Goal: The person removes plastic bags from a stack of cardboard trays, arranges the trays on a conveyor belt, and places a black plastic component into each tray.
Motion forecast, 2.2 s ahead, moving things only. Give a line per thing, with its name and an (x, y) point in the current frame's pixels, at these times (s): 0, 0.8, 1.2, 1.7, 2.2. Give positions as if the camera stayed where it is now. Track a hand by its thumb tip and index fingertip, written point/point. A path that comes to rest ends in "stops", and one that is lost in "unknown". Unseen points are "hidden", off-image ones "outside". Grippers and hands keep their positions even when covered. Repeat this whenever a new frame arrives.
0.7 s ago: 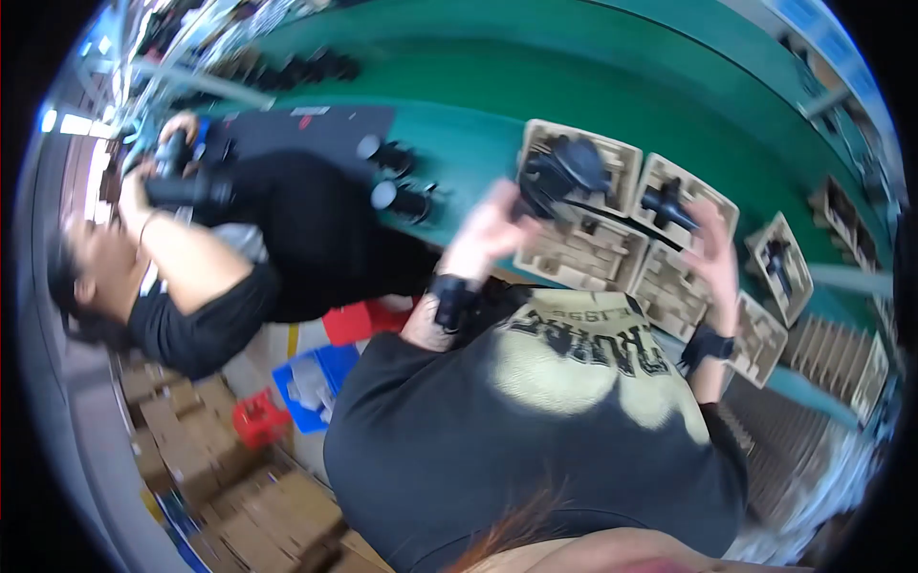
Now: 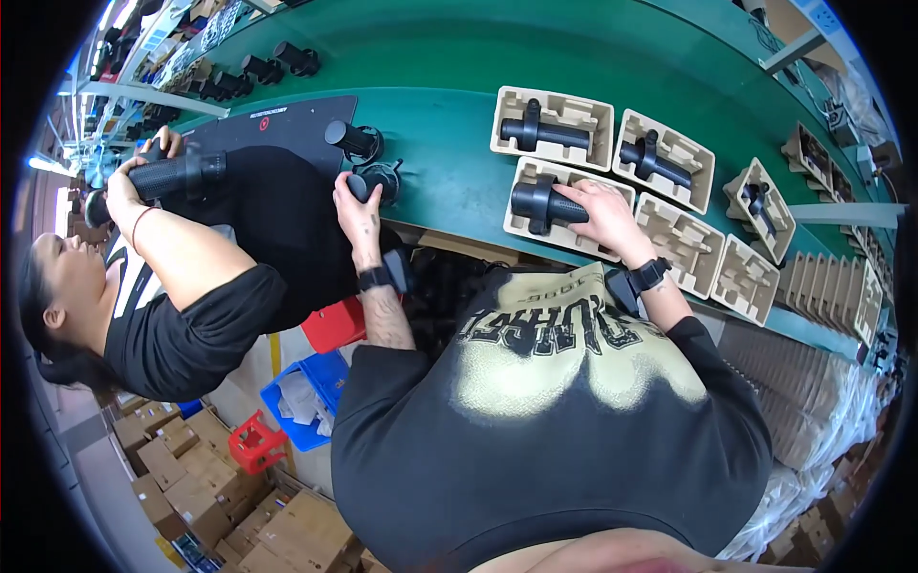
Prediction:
black plastic tube component: (374, 183) (452, 184) (612, 205) (663, 234) (681, 230)
black plastic tube component: (353, 140) (353, 140) (353, 140) (360, 129) (637, 257)
left hand: (380, 186)/(350, 173) (412, 191)/(403, 187) (521, 181)/(508, 168) (360, 140)/(329, 132) (596, 256)/(599, 253)
right hand: (575, 235)/(564, 190) (565, 216)/(564, 182) (604, 245)/(616, 188) (678, 249)/(696, 214) (650, 271)/(664, 224)

